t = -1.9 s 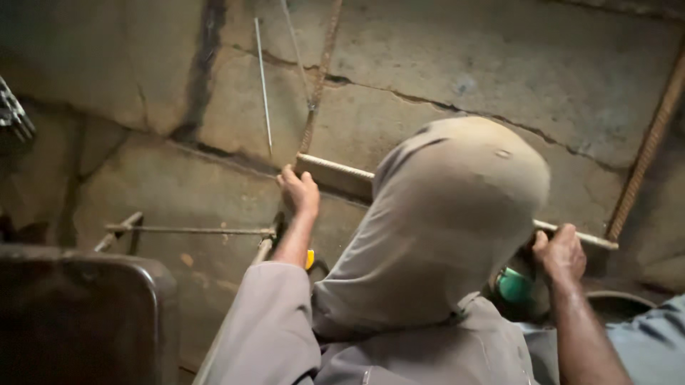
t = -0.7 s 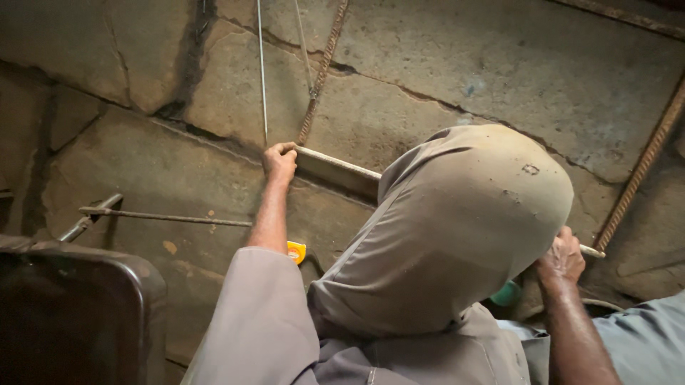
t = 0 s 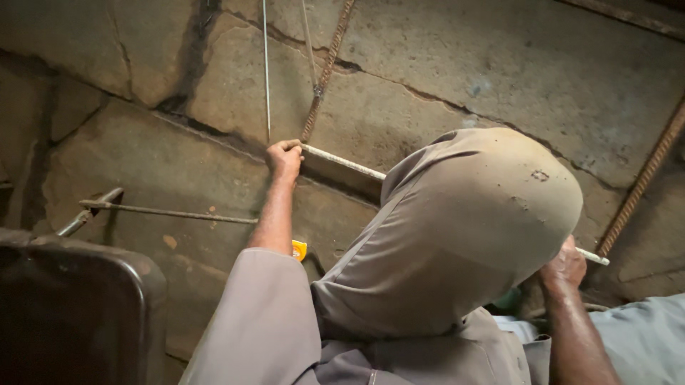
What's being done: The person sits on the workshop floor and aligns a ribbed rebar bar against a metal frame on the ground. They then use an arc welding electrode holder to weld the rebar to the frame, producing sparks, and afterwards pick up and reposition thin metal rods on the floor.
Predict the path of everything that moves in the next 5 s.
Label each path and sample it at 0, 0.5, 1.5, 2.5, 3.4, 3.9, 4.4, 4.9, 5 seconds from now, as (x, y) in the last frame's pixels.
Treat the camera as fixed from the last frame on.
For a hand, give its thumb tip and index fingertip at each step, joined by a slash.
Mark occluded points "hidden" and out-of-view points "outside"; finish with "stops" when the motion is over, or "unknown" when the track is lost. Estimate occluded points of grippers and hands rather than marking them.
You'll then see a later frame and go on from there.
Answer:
pale ribbed rebar bar: (378, 175) (378, 173) (373, 170) (501, 217) (379, 173) stops
left hand: (299, 144)/(300, 139) (300, 141)/(301, 134) (299, 143)/(300, 133) (376, 173)/(379, 163) (318, 156)/(319, 144) (299, 141)/(302, 138) stops

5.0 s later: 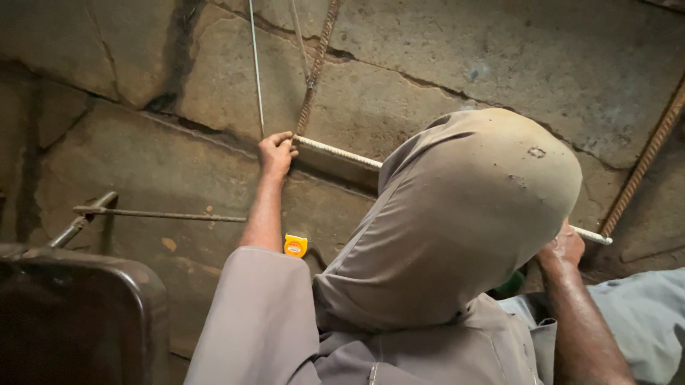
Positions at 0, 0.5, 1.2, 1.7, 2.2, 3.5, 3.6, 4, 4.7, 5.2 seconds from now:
pale ribbed rebar bar: (376, 164) (377, 164) (379, 166) (382, 169) (388, 171) (383, 157) (387, 148) (401, 133) (406, 127) (444, 103)
left hand: (291, 137)/(293, 130) (293, 138)/(295, 133) (295, 137)/(295, 128) (293, 140)/(296, 133) (291, 144)/(293, 136) (288, 116)/(287, 107) (290, 101)/(290, 92) (290, 85)/(291, 69) (270, 68)/(268, 47) outside
right hand: (537, 223)/(551, 221) (531, 219)/(544, 214) (504, 223)/(518, 201) (518, 217)/(530, 203) (526, 220)/(535, 203) (532, 255)/(542, 250) (537, 255)/(544, 248) (546, 247)/(552, 250) (536, 232)/(541, 226) (525, 212)/(534, 208)

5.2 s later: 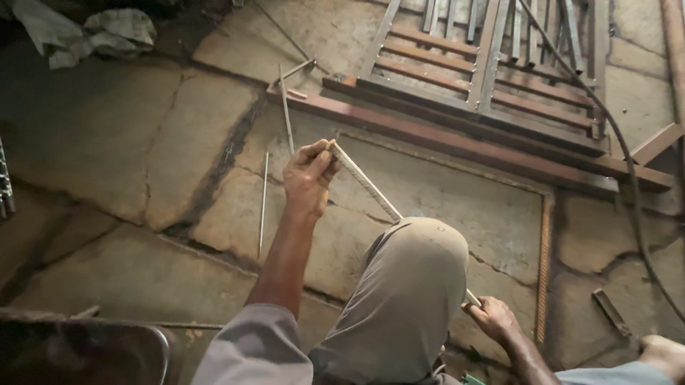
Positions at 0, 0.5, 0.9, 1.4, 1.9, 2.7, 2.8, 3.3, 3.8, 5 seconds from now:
pale ribbed rebar bar: (396, 216) (408, 212) (416, 213) (427, 214) (480, 250) (484, 254) (482, 257) (477, 255) (474, 259) (474, 246)
left hand: (324, 155)/(322, 144) (343, 146)/(341, 131) (342, 138)/(341, 121) (323, 134)/(324, 115) (334, 138)/(331, 117) (348, 146)/(348, 128) (350, 146)/(349, 129) (361, 141)/(361, 129) (368, 136)/(370, 124) (369, 135)/(369, 125)
right hand: (465, 305)/(472, 307) (471, 303)/(471, 299) (471, 292)/(476, 297) (503, 290)/(512, 292) (525, 294)/(537, 299) (544, 321)/(552, 319) (536, 323)/(543, 325) (536, 338)/(537, 334) (529, 343)/(523, 346) (549, 335)/(541, 343)

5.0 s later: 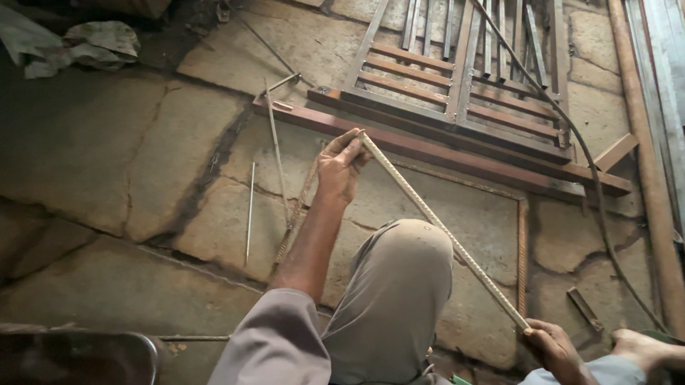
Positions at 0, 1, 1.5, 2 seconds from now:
pale ribbed rebar bar: (456, 245) (461, 250) (493, 266) (504, 270)
left hand: (356, 141)/(356, 132) (361, 142)/(361, 131) (403, 178)/(409, 157) (420, 181)/(430, 168)
right hand: (528, 329)/(522, 337) (516, 337)/(516, 337) (547, 341)/(557, 350) (564, 342)/(571, 356)

